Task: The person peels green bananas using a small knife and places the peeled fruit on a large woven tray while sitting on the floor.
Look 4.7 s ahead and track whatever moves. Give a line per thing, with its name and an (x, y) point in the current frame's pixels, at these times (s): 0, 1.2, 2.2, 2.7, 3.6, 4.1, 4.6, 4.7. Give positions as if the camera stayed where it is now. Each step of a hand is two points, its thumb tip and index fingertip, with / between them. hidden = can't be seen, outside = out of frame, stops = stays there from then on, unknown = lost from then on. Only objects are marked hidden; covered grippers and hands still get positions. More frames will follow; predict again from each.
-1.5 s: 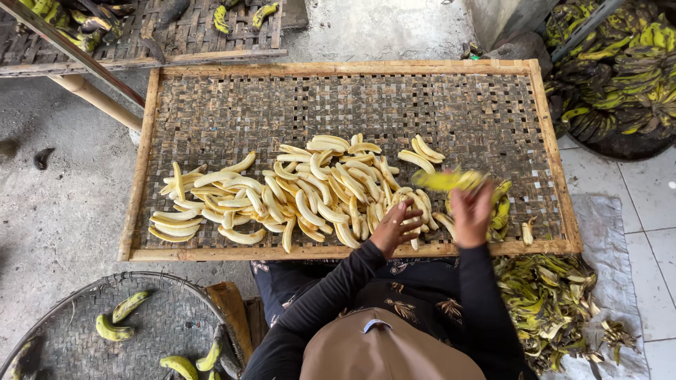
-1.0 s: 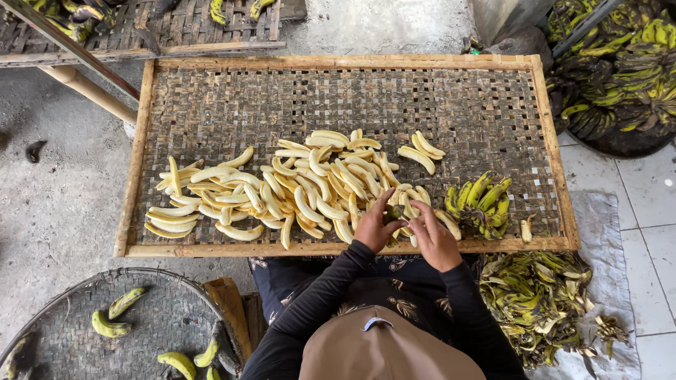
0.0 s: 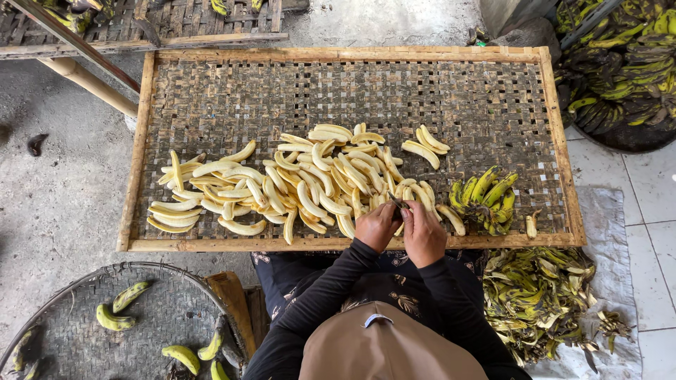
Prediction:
small banana: (398, 210) (399, 220) (398, 222) (399, 222) (391, 218) (384, 212) (397, 209) (394, 210)
banana peel: hidden hidden hidden hidden (428, 204) (582, 266) hidden hidden
left hand: (400, 218)/(394, 203) (381, 199)/(395, 192) (390, 206)/(393, 201) (395, 206)/(402, 205) (382, 198)/(393, 187) (374, 193)/(388, 186) (384, 194)/(387, 181) (381, 194)/(385, 182)
right hand: (405, 210)/(410, 204) (442, 226)/(445, 217) (409, 219)/(408, 211) (410, 214)/(408, 215) (416, 212)/(418, 208) (576, 267)/(601, 273) (403, 222)/(408, 210) (400, 216)/(404, 207)

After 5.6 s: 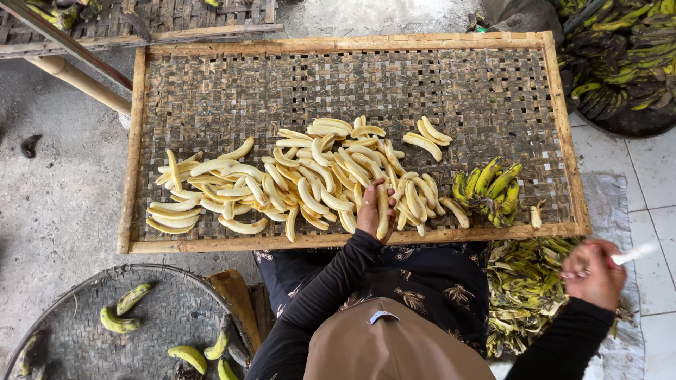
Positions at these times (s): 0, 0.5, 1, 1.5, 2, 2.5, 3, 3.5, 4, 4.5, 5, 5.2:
small banana: (382, 210) (385, 202) (384, 196) (384, 197) (391, 202) (399, 210) (404, 214) (429, 134) (458, 115) stops
small banana: hidden hidden hidden hidden hidden hidden hidden hidden hidden (487, 211) (486, 192) (485, 162)
small knife: (632, 254) (506, 237) (397, 222) (394, 221) hidden hidden hidden hidden (491, 144) hidden hidden hidden
left hand: (371, 185)/(382, 181) (370, 178)/(376, 173) (366, 174)/(373, 169) (367, 176)/(375, 172) (377, 178)/(386, 175) (391, 185)/(402, 185) (397, 189)/(413, 187) (402, 119)/(399, 119) (357, 193)/(363, 190) (346, 197)/(351, 195) (343, 200)/(348, 197) (353, 199)/(358, 196)
right hand: (593, 242)/(587, 253) (548, 253)/(570, 255) (405, 232)/(399, 211) (403, 231)/(401, 210) (405, 223)/(403, 205) (412, 213)/(411, 195) (422, 209)/(416, 190) (477, 217)/(483, 202) (487, 149)/(503, 145) (493, 231)/(505, 237) (480, 196)/(494, 193) (482, 168)/(495, 161)

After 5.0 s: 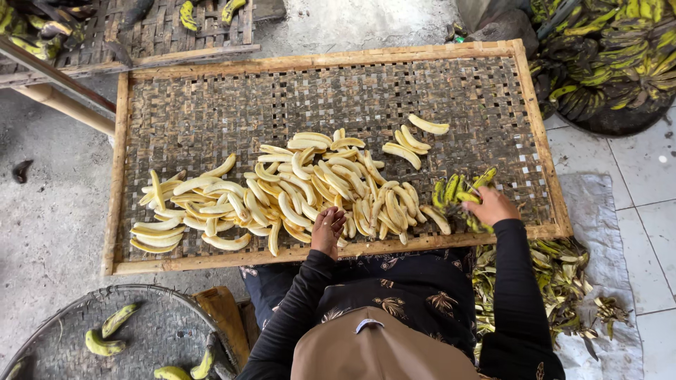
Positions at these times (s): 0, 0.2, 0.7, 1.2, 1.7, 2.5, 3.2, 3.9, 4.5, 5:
small banana: (470, 197) (465, 168) (422, 211) (397, 217) (397, 215) (376, 208) (395, 227) (391, 231) (381, 220) (374, 210)
small knife: hidden hidden hidden hidden hidden (456, 212) (435, 207) (415, 202) hidden hidden
left hand: (329, 213)/(335, 209) (339, 211)/(344, 207) (405, 201)/(413, 195) (396, 230)/(390, 210) (395, 226)/(392, 211) (360, 201)/(363, 185) (381, 209)/(388, 203) (384, 212)/(391, 207) (372, 204)/(372, 199) (375, 201)/(380, 194)
right hand: (464, 202)/(478, 198) (463, 174)/(475, 167) (424, 221)/(438, 209) (407, 226)/(406, 205) (403, 221)/(406, 207) (461, 223)/(448, 226) (440, 221)/(442, 214) (401, 211)/(402, 207) (395, 220)/(392, 216) (406, 220)/(408, 217)

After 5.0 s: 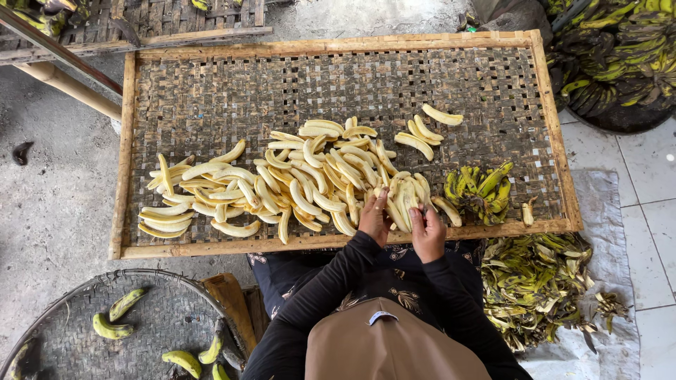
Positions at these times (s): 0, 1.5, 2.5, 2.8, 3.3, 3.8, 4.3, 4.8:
small banana: (380, 201) (385, 193) (383, 193) (386, 195) (398, 203) (402, 210) (394, 209) (400, 206)
left hand: (382, 192)/(388, 185) (363, 168)/(372, 164) (360, 170)/(369, 168) (366, 171)/(376, 169) (381, 176)/(392, 178) (392, 183)/(404, 185) (377, 189)/(397, 184) (374, 177)/(375, 173)
right hand: (414, 212)/(415, 209) (403, 227)/(402, 206) (404, 226)/(401, 206) (404, 225)/(403, 206) (408, 218)/(406, 201) (411, 207)/(409, 192) (415, 207)/(402, 186) (403, 199)/(403, 190)

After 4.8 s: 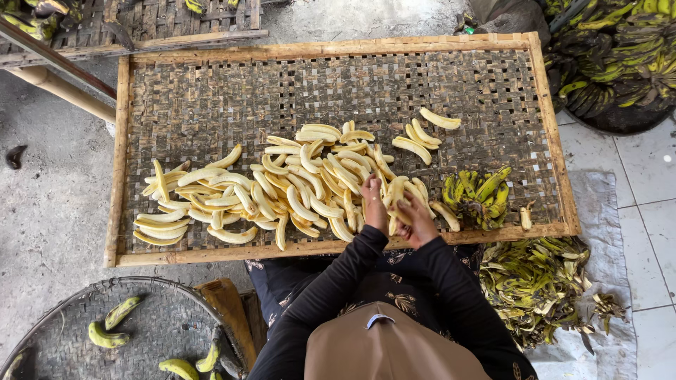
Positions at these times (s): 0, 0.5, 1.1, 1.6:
small banana: (399, 210) (446, 145) stops
small green banana: hidden hidden (482, 216) (485, 201)
left hand: (373, 182)/(374, 178) (345, 196)/(350, 191) (357, 200)/(361, 196) (359, 203)/(363, 199)
right hand: (402, 203)/(402, 194) (497, 152)/(525, 146) (486, 216)/(496, 226) (476, 203)/(490, 202)

